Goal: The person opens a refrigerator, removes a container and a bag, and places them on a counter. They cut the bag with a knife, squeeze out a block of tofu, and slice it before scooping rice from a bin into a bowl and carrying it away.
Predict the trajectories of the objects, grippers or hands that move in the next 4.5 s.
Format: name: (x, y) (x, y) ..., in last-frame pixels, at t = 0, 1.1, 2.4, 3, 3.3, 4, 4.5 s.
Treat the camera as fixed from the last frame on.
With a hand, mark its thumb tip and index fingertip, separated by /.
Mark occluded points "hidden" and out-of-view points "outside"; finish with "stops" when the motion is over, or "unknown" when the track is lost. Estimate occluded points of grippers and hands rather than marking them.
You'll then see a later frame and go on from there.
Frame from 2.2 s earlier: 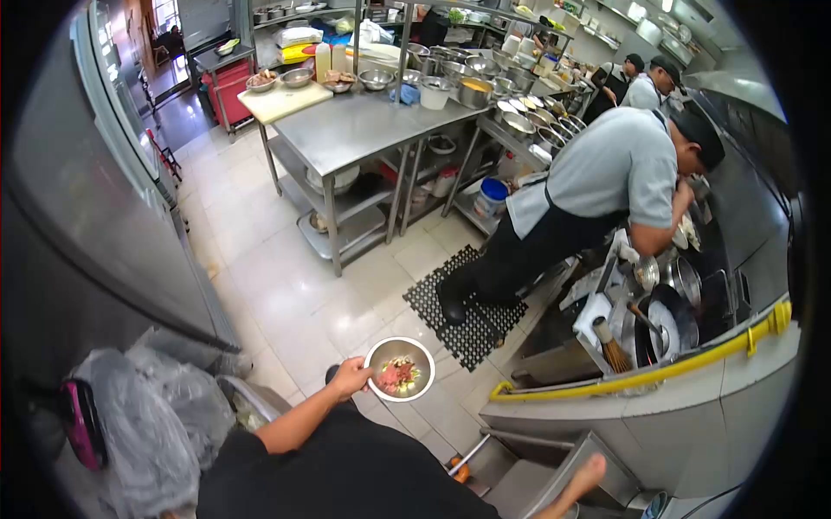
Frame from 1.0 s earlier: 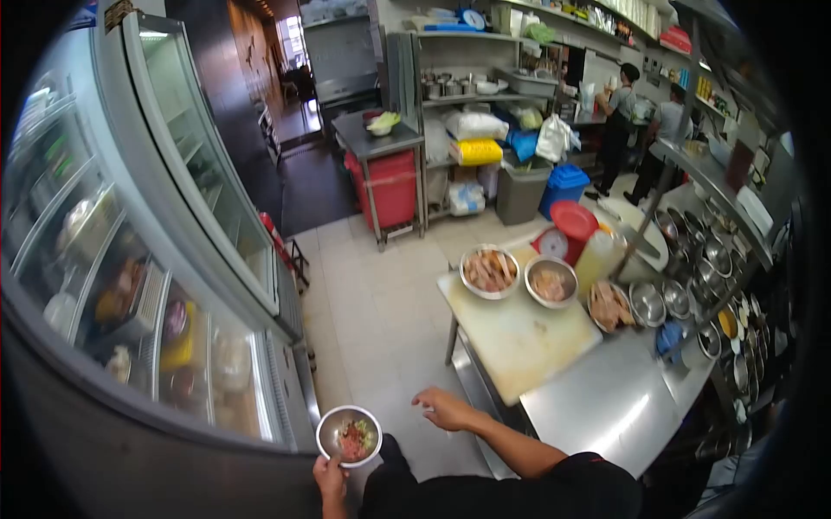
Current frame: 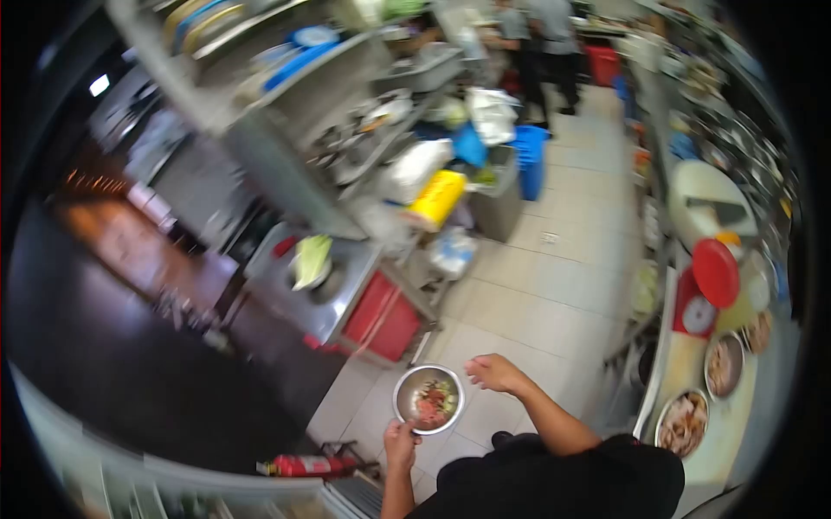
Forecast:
small steel bowl of minced meat and seasonings: (428, 400) (599, 109) hidden hidden hidden hidden hidden
left hand: (409, 422)/(406, 426) (584, 113)/(584, 115) unknown
right hand: (467, 365)/(467, 373) (574, 329)/(571, 335) unknown

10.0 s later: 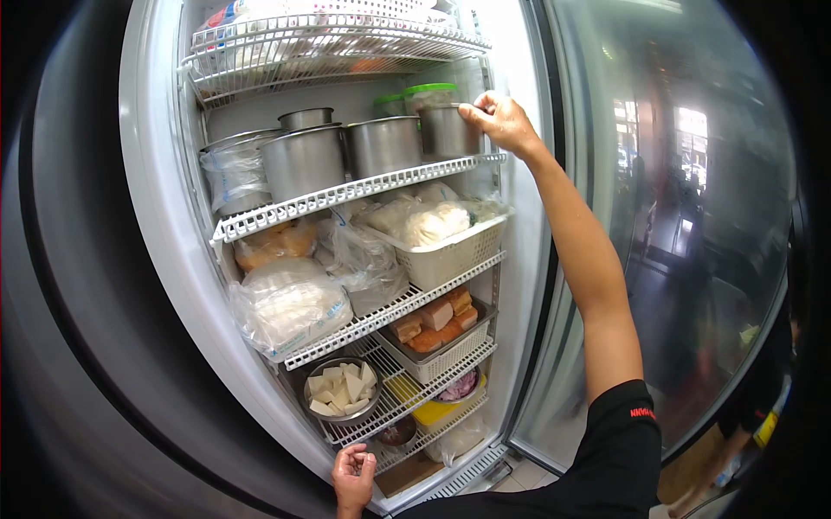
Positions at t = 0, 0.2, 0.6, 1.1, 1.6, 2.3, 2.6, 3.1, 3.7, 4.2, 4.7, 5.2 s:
clear plastic bag of tofu tubes: (227, 18) (227, 18) (227, 18) (255, 16) outside outside outside (489, 372) outside hidden hidden outside
left hand: (371, 457)/(363, 448) (372, 454)/(365, 447) (369, 448)/(358, 437) (371, 456)/(364, 444) (371, 455)/(375, 445) (374, 453)/(372, 446) (401, 452)/(393, 437) (479, 462)/(406, 358) (603, 511)/(612, 495) unknown
right hand: (463, 111)/(478, 115) (459, 109)/(474, 114) (446, 60)/(456, 60) (221, 5)/outside outside unknown

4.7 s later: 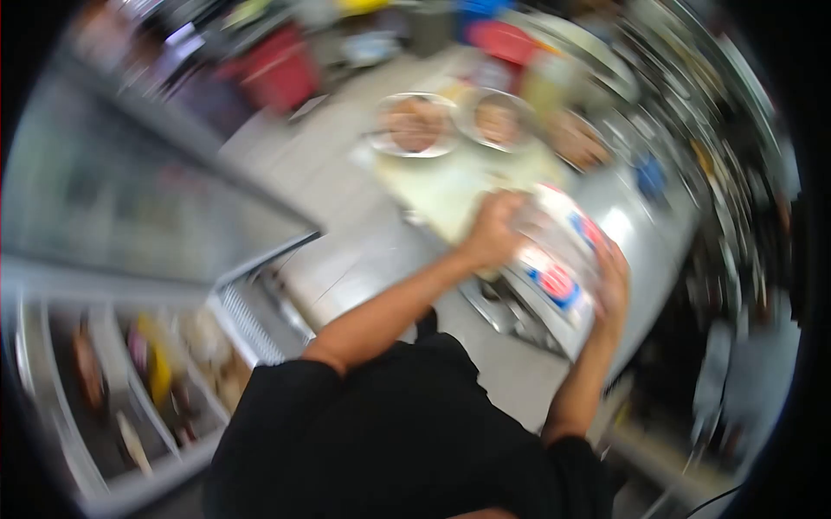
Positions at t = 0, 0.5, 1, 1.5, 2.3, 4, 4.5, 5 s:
clear plastic bag of tofu tubes: (558, 253) (286, 293) (195, 339) (189, 341) (175, 356) (221, 375) (200, 369) (180, 363)
left hand: (531, 228)/(528, 200) (278, 302)/(293, 281) (193, 347)/(186, 331) (194, 351)/(188, 352) (172, 375)/(169, 378) (230, 397)/(232, 391) unknown
right hand: (598, 244)/(591, 232) (273, 297)/(278, 274) (207, 347)/(182, 314) (193, 327)/(191, 332) (187, 341)/(179, 344) (229, 361)/(225, 362) unknown

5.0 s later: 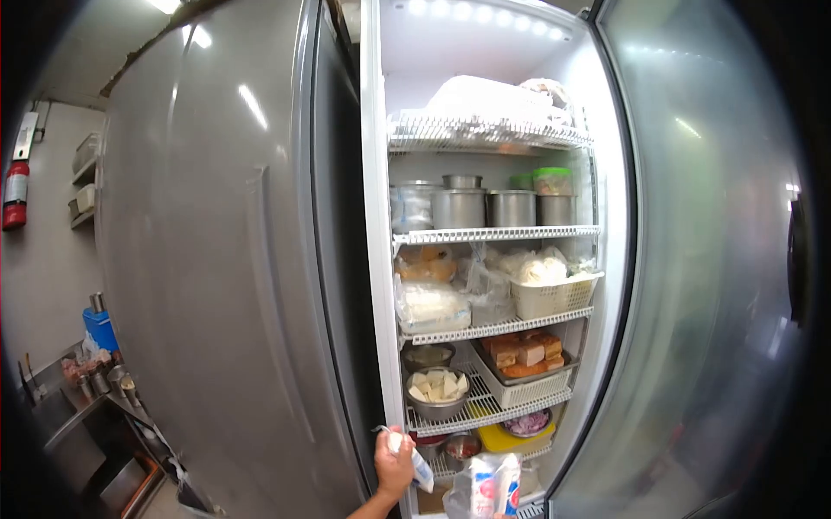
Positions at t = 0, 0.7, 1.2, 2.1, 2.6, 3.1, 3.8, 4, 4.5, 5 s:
glass refrigerator door: (708, 266) (708, 266) (708, 266) (708, 266) (708, 266) (636, 476) (597, 479) (644, 485) hidden hidden
clear plastic bag of tofu tubes: (490, 487) (454, 289) (440, 264) (435, 276) hidden hidden hidden hidden hidden hidden
single white tofu tube with blue label: (412, 461) (422, 500) (404, 510) outside outside outside outside outside outside hidden
left hand: (407, 439)/(400, 430) (425, 476)/(429, 468) (413, 486)/(414, 481) (459, 506)/(459, 505) outside unknown
right hand: (496, 518)/outside (483, 287)/(452, 297) (462, 257)/(439, 260) (462, 302)/(467, 283) unknown

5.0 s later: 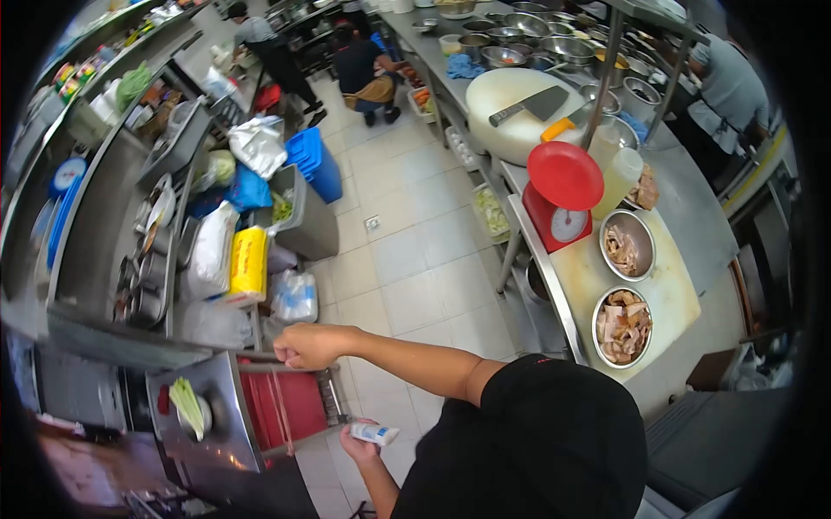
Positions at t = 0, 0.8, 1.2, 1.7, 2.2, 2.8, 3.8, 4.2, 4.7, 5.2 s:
single white tofu tube with blue label: (373, 433) (365, 210) (375, 150) (404, 103) (412, 93) (389, 96) (373, 65) (388, 41) (428, 47) (495, 77)
empty steel bowl: hidden hidden hidden hidden hidden (605, 59) (434, 36) (429, 29) stops
orange-handled knife: (569, 122) (569, 122) (569, 122) (569, 122) (569, 122) (569, 122) (569, 122) (569, 122) (569, 122) (562, 100)
left hand: (346, 426)/(355, 422) (354, 191)/(365, 197) (372, 132)/(377, 137) (402, 87)/(405, 92) (412, 78)/(415, 82) (384, 83)/(390, 89) (370, 57)/(374, 59) (382, 28)/(391, 32) (431, 33)/(442, 37) (488, 70)/(492, 66)
right hand: (294, 363)/(287, 360) (530, 54)/(535, 55) (639, 117)/(643, 122) (632, 142)/(629, 150) (629, 129)/(628, 131) (595, 48)/(604, 51) (422, 35)/(422, 34) (416, 25)/(421, 23) (507, 90)/(513, 90) (553, 118)/(564, 118)

